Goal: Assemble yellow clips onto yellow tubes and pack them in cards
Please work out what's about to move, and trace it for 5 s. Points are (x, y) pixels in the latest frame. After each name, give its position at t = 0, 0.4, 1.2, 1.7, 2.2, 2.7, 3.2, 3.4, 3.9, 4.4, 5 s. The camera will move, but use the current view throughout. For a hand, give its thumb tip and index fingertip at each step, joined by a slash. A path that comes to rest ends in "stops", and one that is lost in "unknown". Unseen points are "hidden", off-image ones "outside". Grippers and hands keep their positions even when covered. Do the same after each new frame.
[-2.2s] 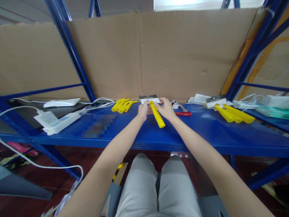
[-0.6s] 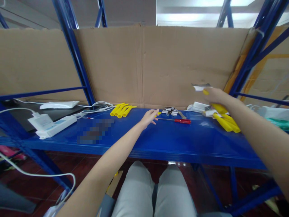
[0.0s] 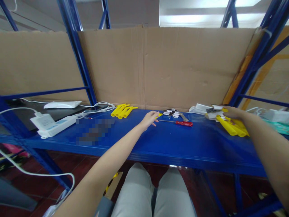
yellow scraper with card sleeve: (221, 111) (224, 115) (226, 117) (226, 115) (241, 125) stops
yellow tube scraper handle: (129, 112) (129, 112) (129, 112) (129, 112) (129, 112) (129, 112) (130, 112) (130, 112) (131, 112) (131, 113) (134, 114)
left hand: (159, 112)/(160, 114) (159, 112)/(160, 114) (155, 114)/(157, 114) (154, 115)/(156, 113) (138, 114)/(131, 106) (134, 118)/(130, 112) (130, 116)/(128, 112) (129, 114)/(128, 112) (131, 115)/(130, 112) (132, 115)/(128, 114) (137, 117)/(130, 113)

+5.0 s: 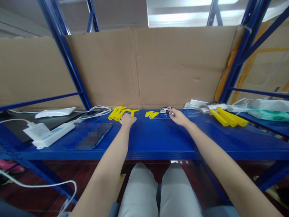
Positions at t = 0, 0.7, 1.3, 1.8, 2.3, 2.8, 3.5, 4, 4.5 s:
yellow tube scraper handle: (131, 115) (133, 115) (135, 116) (138, 115) (146, 120) (149, 122) stops
red-handled screwdriver: (171, 119) (171, 119) (174, 119) (181, 120) (188, 121) (195, 121) stops
metal scraper blade: (179, 113) (179, 113) (179, 113) (179, 113) (179, 113) (179, 113) (179, 113) (179, 112) (174, 105)
right hand: (170, 115)/(166, 111) (175, 115)/(172, 112) (174, 119)/(171, 119) (180, 120)/(177, 120) unknown

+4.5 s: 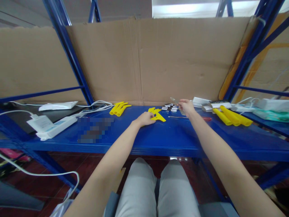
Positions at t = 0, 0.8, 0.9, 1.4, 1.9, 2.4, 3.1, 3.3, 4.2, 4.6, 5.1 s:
metal scraper blade: (177, 102) (164, 116) (164, 116) (164, 116) (164, 115) (163, 113) (163, 111) (163, 111) (163, 116) stops
left hand: (155, 121)/(154, 119) (155, 122)/(155, 121) (155, 122)/(155, 121) (155, 121)/(156, 119) (155, 120)/(156, 119) (155, 118)/(162, 114) (155, 118)/(163, 115) (156, 118)/(164, 114) (155, 119)/(162, 115) stops
right hand: (178, 104)/(178, 100) (163, 117)/(163, 115) (162, 117)/(164, 117) (162, 117)/(165, 118) (161, 116)/(166, 117) (161, 115)/(165, 117) (161, 118)/(165, 117) (162, 118)/(166, 117) (161, 119)/(164, 120) (165, 117)/(166, 118) (180, 107)/(178, 106)

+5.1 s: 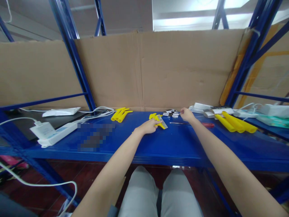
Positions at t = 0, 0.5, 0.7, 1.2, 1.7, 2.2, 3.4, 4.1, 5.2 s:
yellow tube scraper handle: (154, 125) (153, 125) (154, 125) (153, 125) (151, 125) (146, 124) (141, 123) (151, 123) (154, 124)
metal scraper blade: (163, 122) (163, 122) (163, 122) (163, 122) (159, 121) (152, 120) (147, 117) (160, 119) (165, 122)
flat yellow clip plate: (158, 117) (158, 117) (158, 117) (158, 117) (158, 117) (158, 117) (154, 120) (167, 116) (166, 119)
left hand: (156, 126)/(163, 122) (157, 126)/(162, 122) (156, 126)/(162, 122) (156, 126)/(162, 122) (153, 125)/(159, 120) (149, 124)/(152, 120) (146, 122)/(147, 117) (154, 123)/(160, 118) (158, 126)/(165, 122)
right hand: (181, 113)/(179, 111) (184, 114)/(180, 110) (187, 116)/(181, 115) (178, 118)/(172, 120) (168, 118)/(163, 119) (161, 118)/(157, 119) (159, 121)/(156, 123) (164, 113)/(164, 113) (164, 115)/(163, 114)

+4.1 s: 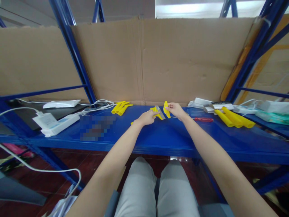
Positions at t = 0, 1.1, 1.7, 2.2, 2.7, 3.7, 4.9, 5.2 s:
metal scraper blade: (160, 113) (165, 116) (165, 117) hidden hidden hidden hidden hidden
flat yellow clip plate: (167, 110) (166, 113) (167, 112) (165, 113) stops
right hand: (165, 108)/(164, 107) (164, 109)/(163, 109) (165, 108)/(163, 108) (164, 110)/(163, 110) (162, 110)/(162, 109) (161, 111)/(163, 111) (160, 113)/(161, 113) (160, 113)/(161, 113)

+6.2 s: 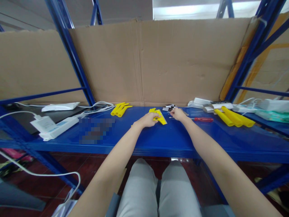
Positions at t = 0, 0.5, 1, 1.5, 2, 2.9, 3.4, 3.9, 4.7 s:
right hand: (171, 114)/(168, 116) (170, 114)/(168, 116) (168, 112)/(166, 114) (164, 114)/(160, 117) (166, 114)/(159, 117) (168, 114)/(160, 118) (161, 116)/(162, 115) (159, 118)/(160, 116) (157, 119)/(161, 117)

